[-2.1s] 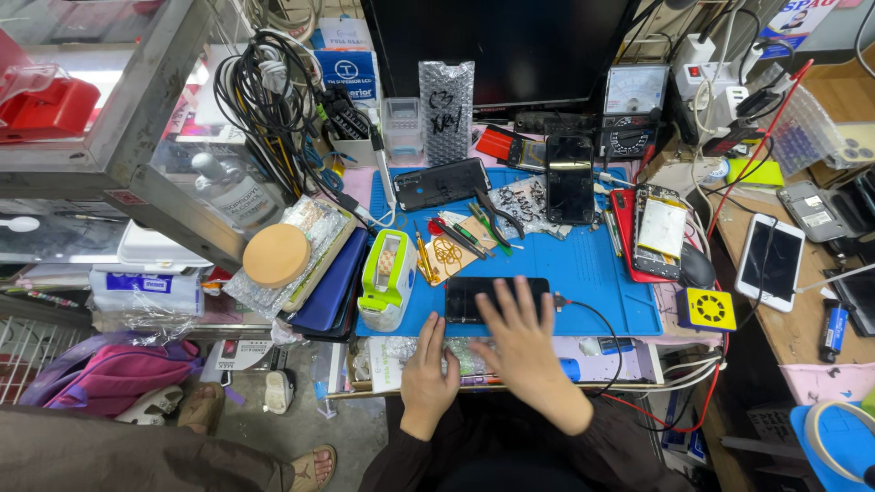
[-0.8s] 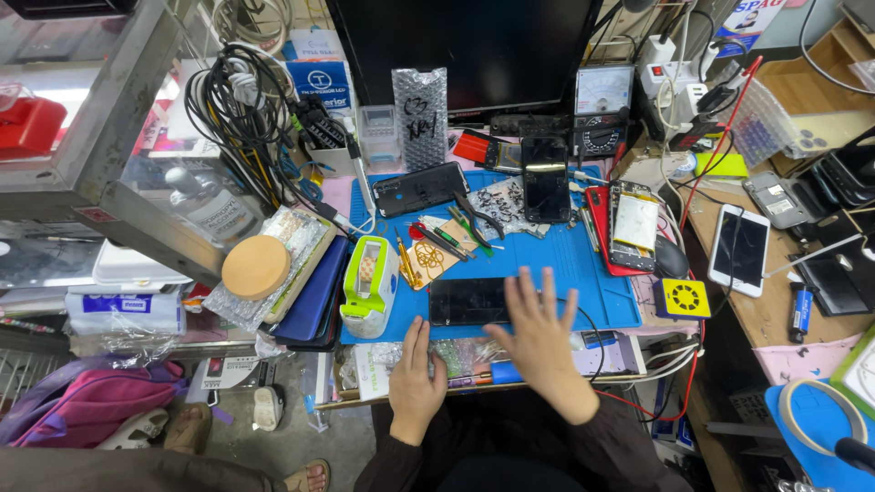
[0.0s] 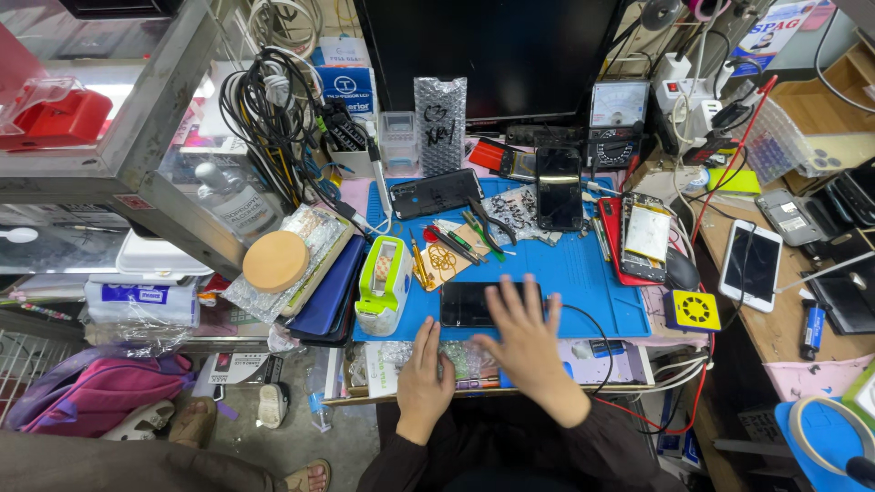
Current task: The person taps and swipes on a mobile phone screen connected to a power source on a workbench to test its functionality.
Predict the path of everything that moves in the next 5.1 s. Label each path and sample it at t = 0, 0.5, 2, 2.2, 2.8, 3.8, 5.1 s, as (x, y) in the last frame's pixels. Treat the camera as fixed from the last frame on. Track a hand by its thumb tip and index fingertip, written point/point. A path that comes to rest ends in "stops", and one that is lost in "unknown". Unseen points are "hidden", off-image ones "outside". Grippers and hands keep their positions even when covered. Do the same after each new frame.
right hand: (476, 338)/(494, 289) (500, 326)/(518, 285) (526, 320)/(554, 281) (549, 324)/(565, 289) (632, 238)/(673, 217) (572, 261)/(593, 229) (515, 308)/(527, 279)

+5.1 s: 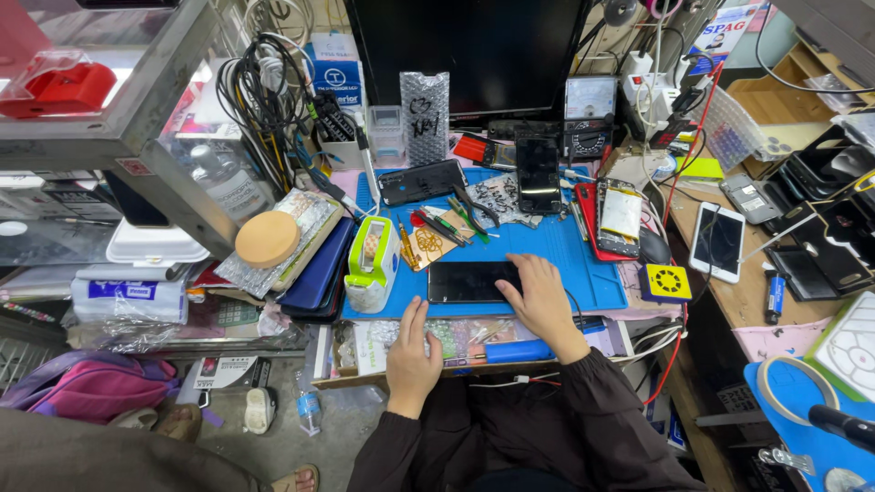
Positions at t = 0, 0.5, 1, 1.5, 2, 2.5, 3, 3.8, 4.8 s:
left hand: (428, 334)/(423, 302) (428, 336)/(422, 305) (426, 336)/(421, 302) (427, 334)/(425, 301) (430, 332)/(422, 300) (417, 311)/(414, 283) (417, 277)/(420, 274) (416, 293)/(409, 274) (416, 304)/(416, 304)
right hand: (499, 283)/(510, 256) (500, 285)/(512, 257) (506, 281)/(511, 259) (544, 281)/(528, 274) (539, 287)/(523, 283) (534, 282)/(522, 268) (529, 279)/(521, 266) (474, 307)/(467, 253) (468, 311)/(465, 258)

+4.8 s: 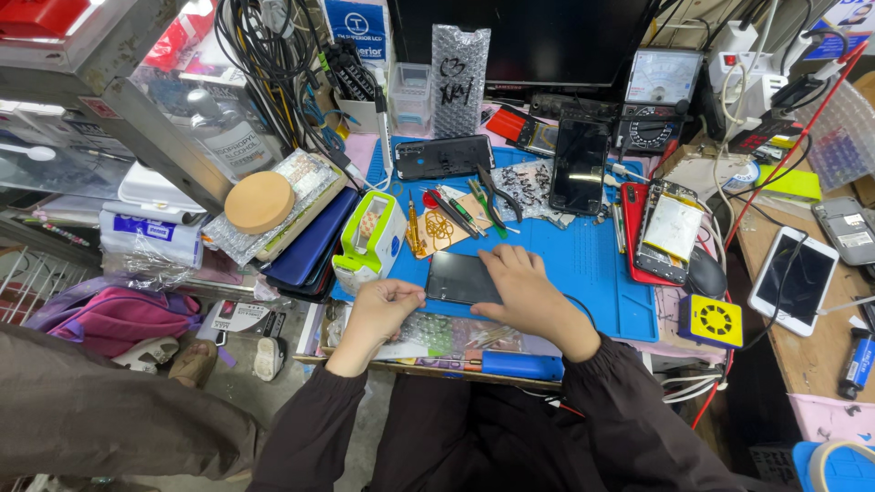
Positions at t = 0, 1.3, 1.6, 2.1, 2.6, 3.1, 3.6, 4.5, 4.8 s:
left hand: (421, 296)/(422, 295) (424, 291)/(424, 289) (420, 297)/(423, 296) (434, 322)/(424, 299) (447, 315)/(426, 282) stops
right hand: (475, 314)/(481, 254) (516, 317)/(530, 259) (525, 319)/(531, 253) (531, 319)/(535, 259) (564, 311)/(537, 297) (556, 287)/(528, 273) (552, 292)/(526, 281) (566, 282)/(545, 269) (560, 286)/(538, 271)

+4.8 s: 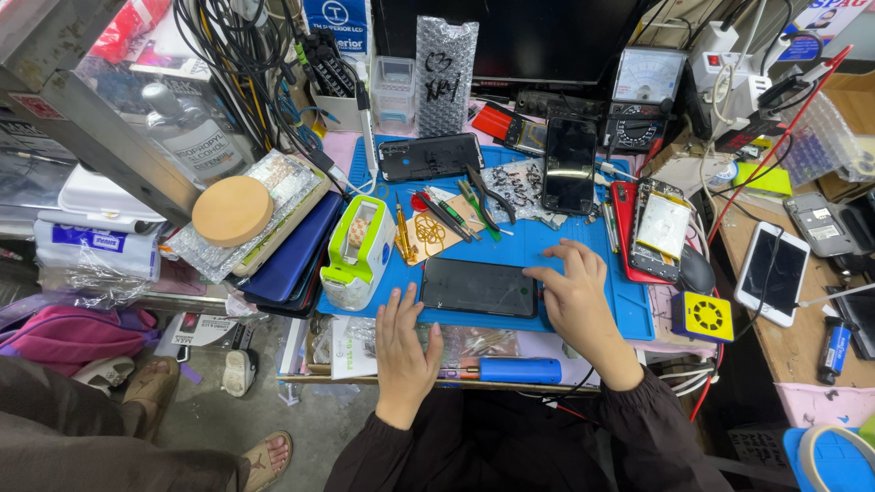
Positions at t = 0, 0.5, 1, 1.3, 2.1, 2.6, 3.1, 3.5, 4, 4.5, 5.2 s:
right hand: (550, 290)/(528, 276) (545, 292)/(522, 279) (537, 292)/(509, 278) (537, 288)/(510, 274) (551, 298)/(528, 291) (558, 286)/(538, 263) (523, 301)/(513, 274) (518, 302)/(491, 286) (564, 293)/(535, 277) (550, 293)/(526, 278) (551, 291)/(527, 275)

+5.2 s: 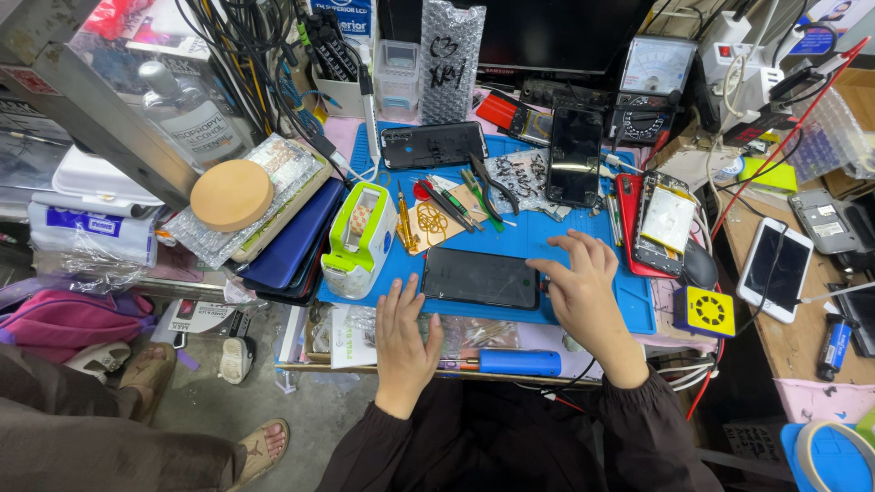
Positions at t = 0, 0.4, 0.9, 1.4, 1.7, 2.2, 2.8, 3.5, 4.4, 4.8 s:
right hand: (556, 283)/(531, 266) (562, 281)/(538, 274) (559, 279)/(535, 272) (558, 278)/(535, 271) (555, 279)/(530, 272) (555, 280)/(530, 273) (548, 300)/(526, 299) (540, 280)/(515, 272) (557, 284)/(537, 273) (528, 292)/(527, 253)

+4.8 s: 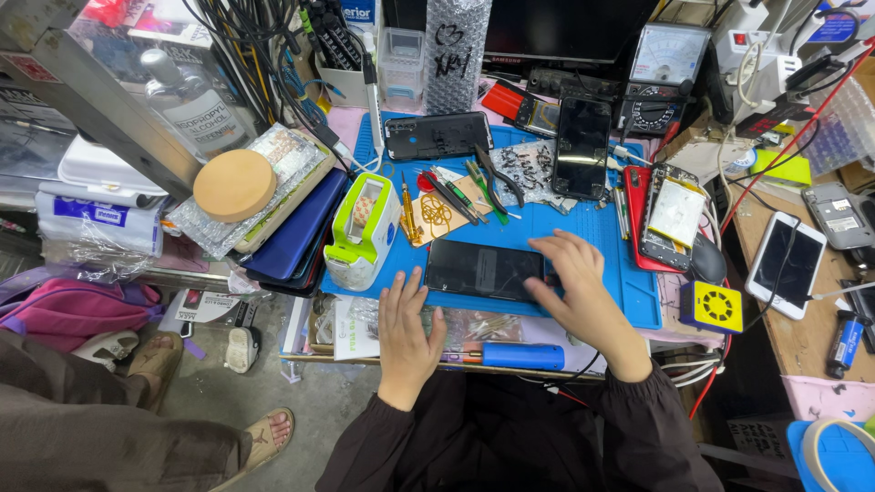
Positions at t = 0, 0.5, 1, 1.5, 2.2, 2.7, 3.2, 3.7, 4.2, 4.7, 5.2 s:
right hand: (532, 284)/(532, 245) (499, 308)/(497, 270) (561, 293)/(537, 283) (556, 287)/(532, 284) (556, 280)/(531, 270) (571, 284)/(548, 269) (567, 277)/(542, 263) (527, 285)/(496, 272) (566, 275)/(537, 261) (558, 278)/(534, 265) (560, 279)/(536, 265)

